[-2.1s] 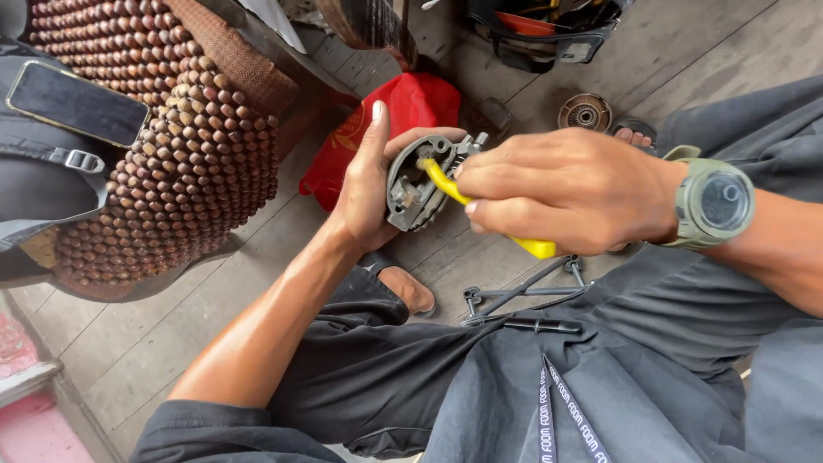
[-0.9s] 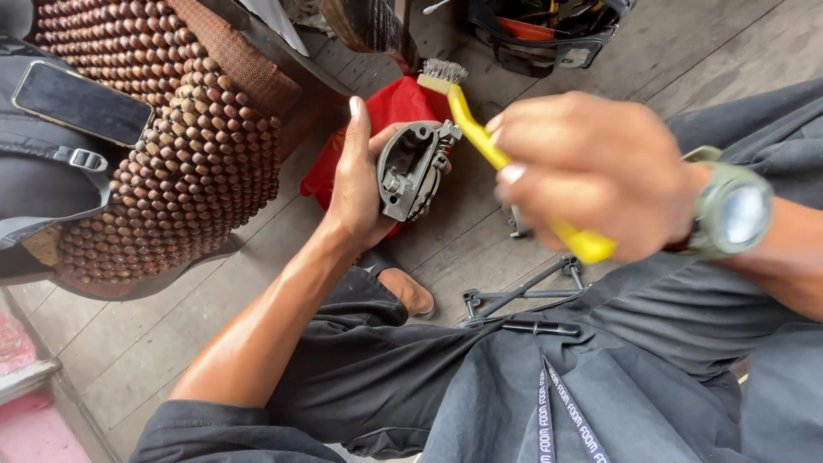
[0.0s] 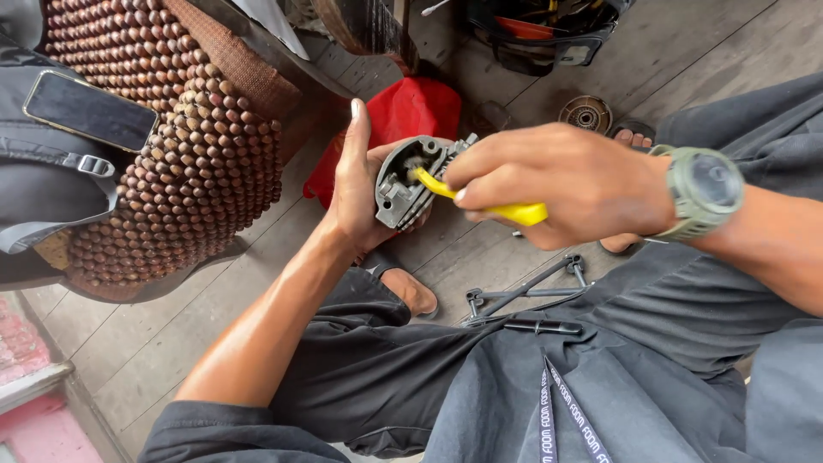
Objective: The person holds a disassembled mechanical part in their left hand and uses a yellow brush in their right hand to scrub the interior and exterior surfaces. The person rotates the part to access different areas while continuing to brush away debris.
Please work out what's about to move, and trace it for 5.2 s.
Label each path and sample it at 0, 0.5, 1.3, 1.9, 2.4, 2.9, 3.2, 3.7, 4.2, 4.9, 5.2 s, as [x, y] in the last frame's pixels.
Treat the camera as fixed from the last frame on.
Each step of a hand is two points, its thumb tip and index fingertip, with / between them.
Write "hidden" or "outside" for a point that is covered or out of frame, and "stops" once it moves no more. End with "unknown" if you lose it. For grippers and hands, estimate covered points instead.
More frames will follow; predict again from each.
gray metal mechanical housing: [411, 181] [402, 175] [414, 171] [410, 166] [405, 163] [409, 161] [404, 158] [394, 151] [410, 162] [407, 166] [403, 158]
yellow-handled wire brush: [473, 199] [496, 178] [466, 206] [487, 204] [538, 223] [483, 201] [497, 197] [496, 195] [472, 190] [482, 152] [482, 176]
left hand: [355, 102]/[461, 155] [341, 96]/[449, 142] [353, 103]/[439, 126] [351, 103]/[432, 109] [345, 112]/[419, 101] [352, 114]/[419, 103] [345, 110]/[412, 97] [335, 104]/[397, 90] [356, 108]/[426, 105] [355, 106]/[427, 107] [343, 101]/[420, 98]
right hand: [486, 213]/[465, 203] [501, 197]/[492, 179] [465, 217]/[460, 202] [476, 219]/[481, 197] [546, 228]/[545, 206] [471, 220]/[501, 198] [487, 231]/[522, 199] [490, 224]/[510, 200] [462, 205]/[457, 192] [469, 156]/[484, 137] [475, 194]/[464, 189]

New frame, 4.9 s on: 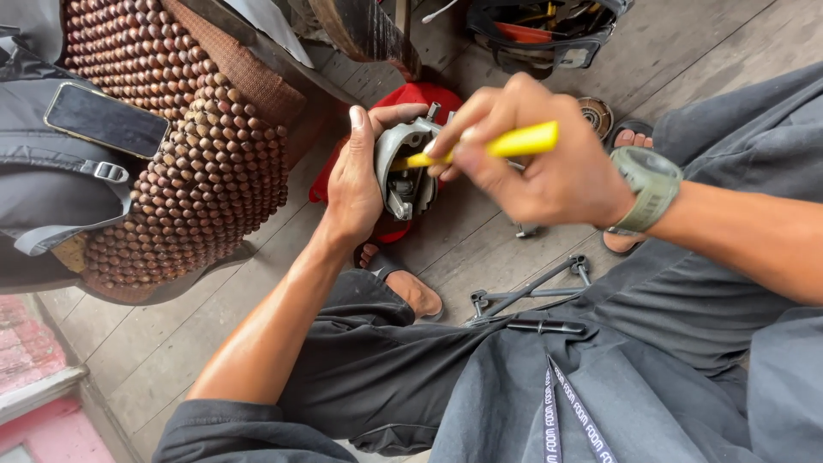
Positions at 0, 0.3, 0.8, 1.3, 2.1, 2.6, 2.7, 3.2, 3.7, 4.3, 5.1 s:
gray metal mechanical housing: [405, 167] [401, 159] [404, 160] [410, 159] [408, 161] [401, 159] [395, 157] [394, 150] [386, 153] [392, 152] [380, 143]
yellow-handled wire brush: [473, 150] [477, 176] [476, 153] [467, 180] [498, 185] [486, 199] [502, 200] [478, 208] [479, 216] [458, 201] [440, 191]
left hand: [354, 110]/[424, 111] [342, 106]/[416, 102] [345, 101]/[422, 104] [357, 102]/[431, 109] [351, 104]/[426, 101] [349, 105]/[417, 101] [348, 105]/[411, 98] [343, 101]/[413, 96] [333, 97]/[405, 104] [337, 100]/[405, 106] [317, 93]/[387, 100]
right hand: [461, 155]/[475, 137] [470, 192]/[460, 189] [460, 167]/[460, 161] [450, 201]/[447, 176] [480, 213]/[509, 179] [465, 220]/[495, 200] [493, 220]/[508, 197] [464, 235]/[469, 203] [467, 253]/[482, 213] [447, 225]/[463, 198] [449, 194]/[417, 173]

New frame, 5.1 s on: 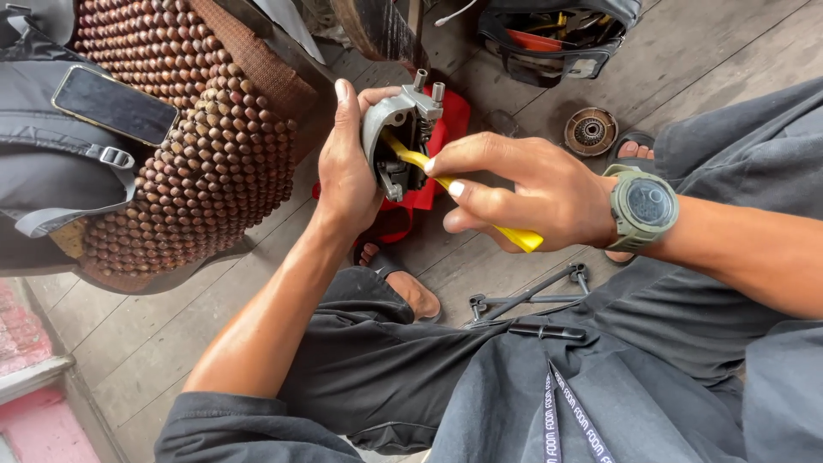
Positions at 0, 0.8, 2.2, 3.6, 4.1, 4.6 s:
gray metal mechanical housing: [397, 140] [403, 143] [420, 150] [425, 156] [421, 159] [426, 166]
yellow-handled wire brush: [457, 190] [521, 141] [503, 172] [496, 166] [504, 164] [495, 180]
left hand: [339, 86]/[406, 98] [365, 89]/[418, 106] [377, 95]/[434, 90] [391, 105]/[445, 113] [391, 107]/[442, 113] [398, 113]/[451, 125]
right hand: [466, 194]/[434, 171] [527, 152]/[530, 148] [495, 167]/[505, 167] [478, 160]/[491, 160] [492, 152]/[503, 158] [476, 184]/[487, 177]

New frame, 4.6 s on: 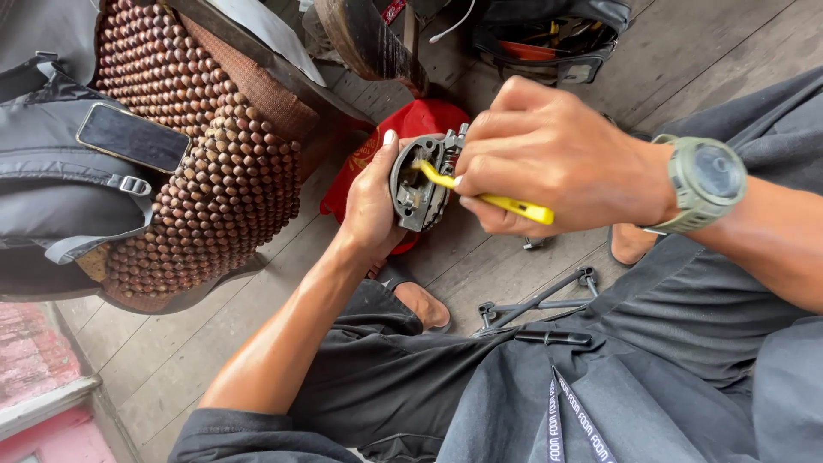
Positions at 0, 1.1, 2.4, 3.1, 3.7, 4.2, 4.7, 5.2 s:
gray metal mechanical housing: [420, 180] [415, 190] [417, 195] [405, 181] [406, 193] [408, 194] [410, 188] [412, 186]
yellow-handled wire brush: [478, 193] [479, 169] [483, 218] [477, 216] [523, 181] [533, 208] [520, 223] [486, 200]
left hand: [390, 132]/[442, 141] [392, 135]/[452, 150] [398, 138]/[457, 149] [380, 133]/[426, 163] [386, 142]/[435, 143] [388, 146]/[438, 149] [391, 142]/[440, 141] [391, 139]/[435, 136]
right hand: [461, 197]/[472, 190] [452, 185]/[453, 172] [466, 219]/[466, 213] [457, 202]/[469, 206] [498, 188]/[504, 170] [493, 224]/[515, 197] [484, 235]/[515, 218] [445, 199]/[490, 196]

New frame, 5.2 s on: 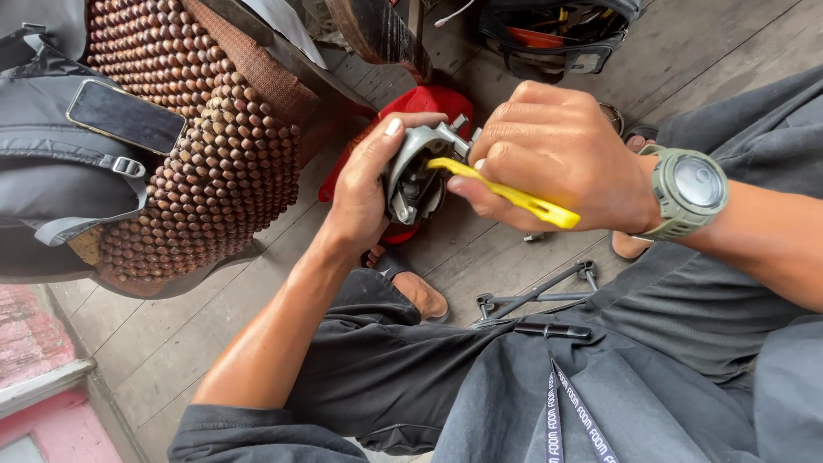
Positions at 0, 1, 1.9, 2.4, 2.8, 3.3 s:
yellow-handled wire brush: [496, 188] [499, 166] [499, 173] [501, 186] [505, 190] [510, 182]
left hand: [397, 123]/[443, 120] [398, 122]/[445, 132] [391, 122]/[441, 127] [407, 128]/[454, 141] [392, 121]/[443, 130] [404, 128]/[448, 139]
right hand: [454, 186]/[500, 185] [461, 179]/[474, 166] [457, 188]/[481, 177] [464, 207]/[494, 188] [464, 188]/[504, 182] [468, 186]/[503, 178]

